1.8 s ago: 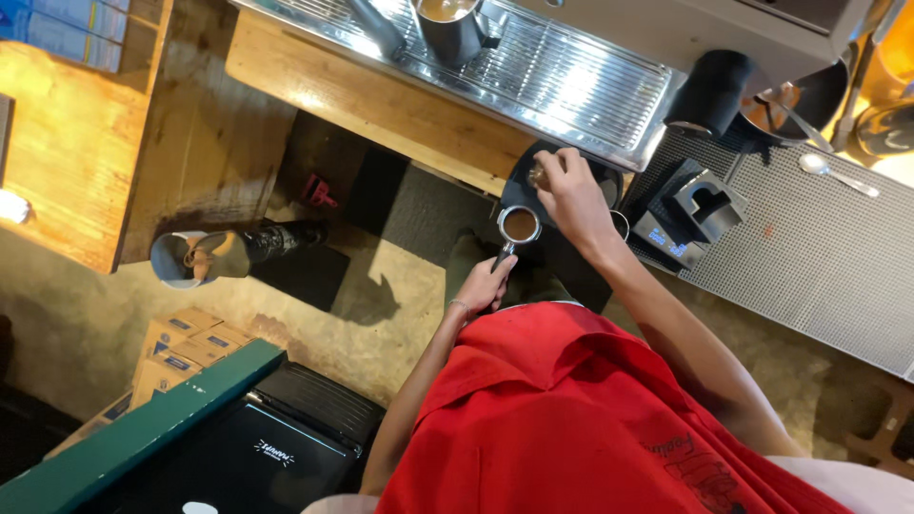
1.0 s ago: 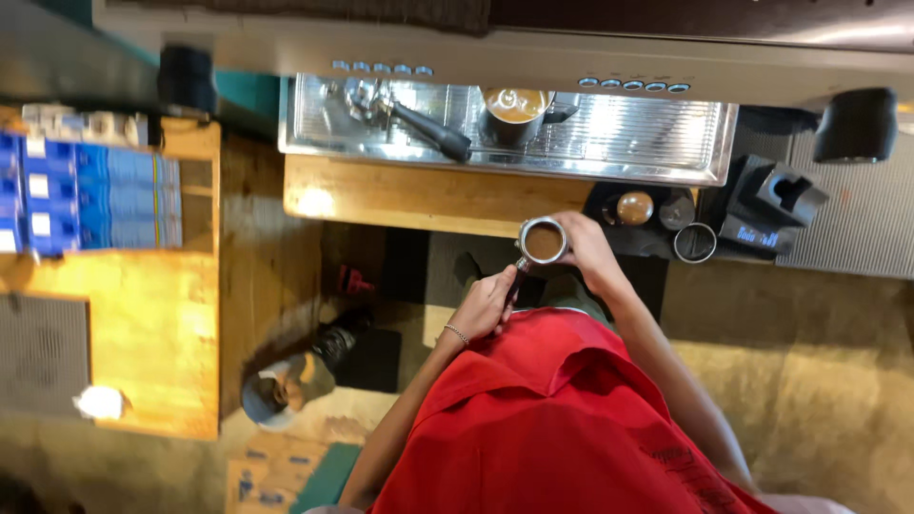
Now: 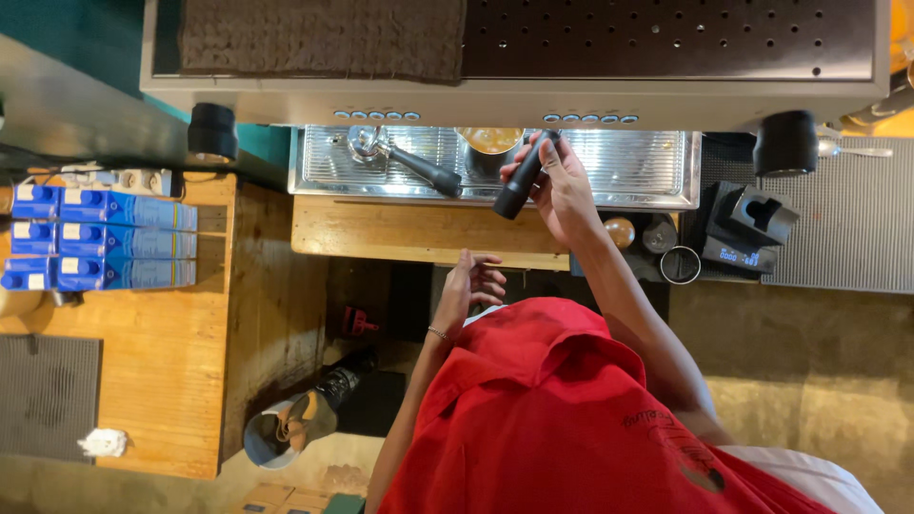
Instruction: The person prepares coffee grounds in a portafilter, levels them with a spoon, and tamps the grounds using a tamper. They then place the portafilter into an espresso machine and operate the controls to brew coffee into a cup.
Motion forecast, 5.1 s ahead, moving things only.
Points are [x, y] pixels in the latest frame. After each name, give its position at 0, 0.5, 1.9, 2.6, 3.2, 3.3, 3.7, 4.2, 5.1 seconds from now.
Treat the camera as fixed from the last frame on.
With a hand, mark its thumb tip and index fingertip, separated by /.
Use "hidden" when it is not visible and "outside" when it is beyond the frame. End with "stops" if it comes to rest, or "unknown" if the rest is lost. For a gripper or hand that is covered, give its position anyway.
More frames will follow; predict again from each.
black-handled portafilter: [527, 173] [504, 164] [536, 175] [533, 180] [532, 181] [530, 181] [531, 180] [536, 174] [536, 174]
dark metal espresso pitcher: [490, 148] [490, 148] [490, 148] [490, 151] [518, 147] [517, 146] [525, 143] [530, 145] [564, 141]
left hand: [463, 249]/[498, 261] [492, 244]/[520, 254] [492, 200]/[507, 198] [512, 156]/[452, 125] [530, 162]/[492, 122] [522, 160]/[496, 119] [523, 162]/[492, 119] [527, 143]/[518, 119] [583, 160]/[526, 121]
right hand: [546, 140]/[533, 139] [533, 132]/[526, 129] [562, 140]/[536, 132] [554, 121]/[536, 131] [557, 116]/[534, 137] [551, 118]/[532, 141] [554, 120]/[537, 135] [562, 116]/[527, 126] [605, 165]/[565, 171]

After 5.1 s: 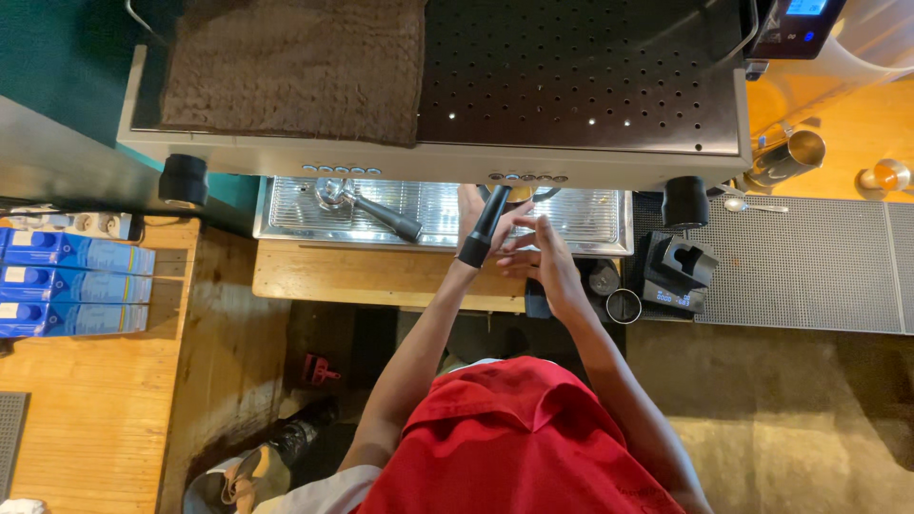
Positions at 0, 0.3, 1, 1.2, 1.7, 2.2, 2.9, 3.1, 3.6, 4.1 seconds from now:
black-handled portafilter: [367, 208] [367, 208] [348, 207] [355, 207] [461, 284] [660, 326] [734, 261] [725, 263] [707, 264] [726, 261]
metal dosing ring: [623, 306] [623, 306] [623, 306] [623, 306] [623, 306] [626, 306] [630, 307] [656, 288] [699, 252] [709, 251]
left hand: [529, 212]/[479, 178] [526, 211]/[477, 171] [379, 288]/[376, 277] [383, 297]/[386, 288] [462, 312]/[466, 309] [586, 318]/[596, 307] [636, 330]/[641, 285] [673, 312]/[667, 262] [707, 276]/[718, 226] [733, 273]/[723, 224]
right hand: [544, 218]/[513, 222] [541, 225]/[511, 231] [376, 236]/[385, 209] [369, 228]/[380, 207] [467, 312]/[479, 290] [643, 350]/[648, 334] [730, 285]/[732, 277] [729, 282]/[728, 275] [688, 288]/[702, 254] [708, 281]/[725, 241]

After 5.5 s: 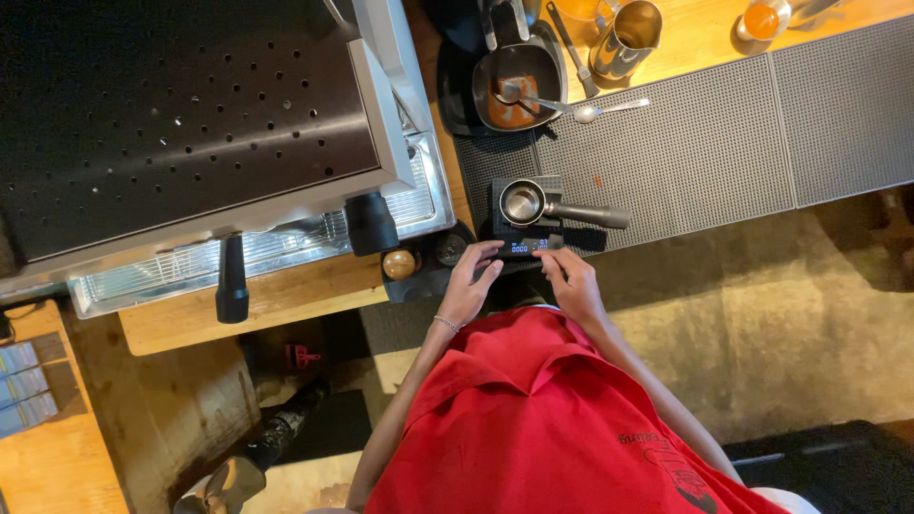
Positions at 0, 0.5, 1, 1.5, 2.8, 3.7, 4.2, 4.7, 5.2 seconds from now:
black-handled portafilter: [557, 210] [557, 210] [554, 208] [545, 164] [505, 40] [507, 48] [510, 54] stops
metal dosing ring: [521, 201] [521, 201] [521, 201] [522, 141] outside stops
left hand: [500, 262]/[502, 243] [497, 260]/[499, 243] [489, 257]/[491, 239] [492, 252]/[492, 231] [499, 244]/[500, 222] [499, 257]/[499, 236] [497, 262]/[503, 243] [507, 261]/[512, 244] [516, 263]/[523, 245]
right hand: [545, 258]/[533, 255] [573, 227]/[562, 223] [562, 229]/[581, 196] [559, 192]/[570, 177] [501, 68]/[515, 54] [511, 84]/[518, 66] [515, 96]/[525, 72] [516, 133]/[529, 98] [540, 160]/[547, 129]

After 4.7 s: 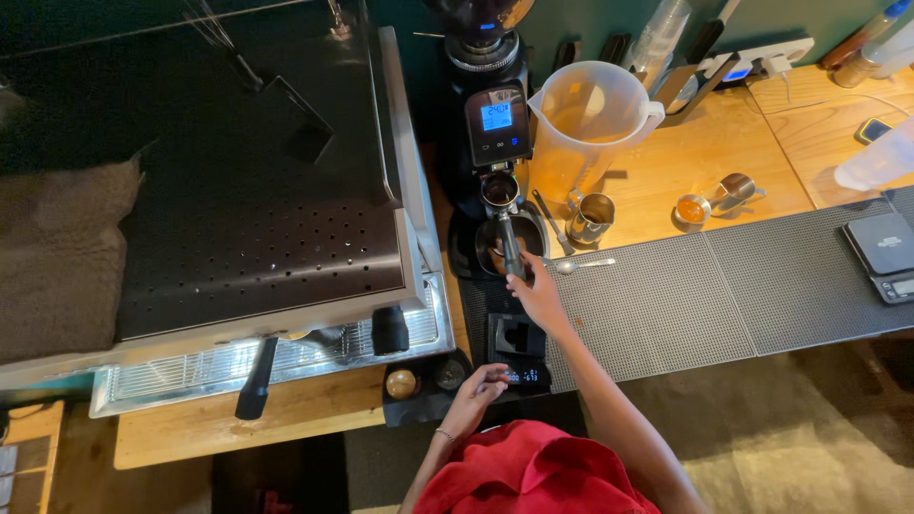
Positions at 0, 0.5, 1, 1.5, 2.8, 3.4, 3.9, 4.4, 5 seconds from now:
left hand: [501, 386]/[506, 370] [509, 388]/[515, 372] [505, 401]/[506, 383] [474, 406]/[476, 388] [356, 458]/[357, 437] [360, 446]/[361, 426] [363, 444]/[364, 424] [347, 451]/[352, 431] [351, 456]/[358, 435]
right hand: [509, 276]/[519, 252] [527, 297]/[533, 275] [516, 365]/[508, 354] [491, 398]/[483, 388] [373, 440]/[366, 428] [373, 425]/[369, 416] [376, 424]/[370, 415] [368, 433]/[363, 422] [378, 441]/[374, 429]

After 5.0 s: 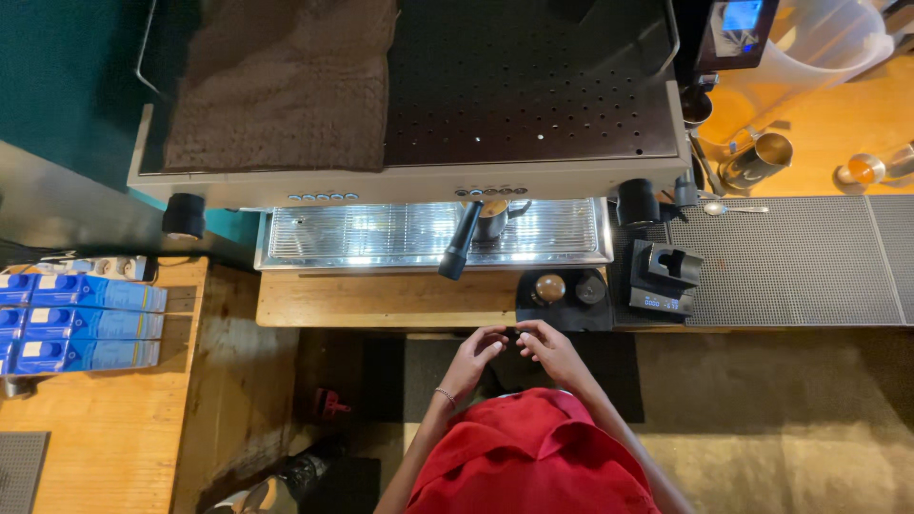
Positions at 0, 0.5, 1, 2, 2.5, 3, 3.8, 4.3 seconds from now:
left hand: [501, 344]/[505, 328] [528, 348]/[531, 332] [552, 352]/[553, 334] [504, 340]/[506, 323] [488, 326]/[491, 309] [489, 326]/[492, 308] [491, 318]/[496, 301] [497, 320]/[502, 302]
right hand: [525, 336]/[517, 327] [546, 339]/[538, 330] [564, 342]/[553, 332] [528, 321]/[520, 313] [506, 321]/[499, 311] [509, 319]/[503, 310] [506, 311]/[500, 301] [507, 312]/[500, 302]

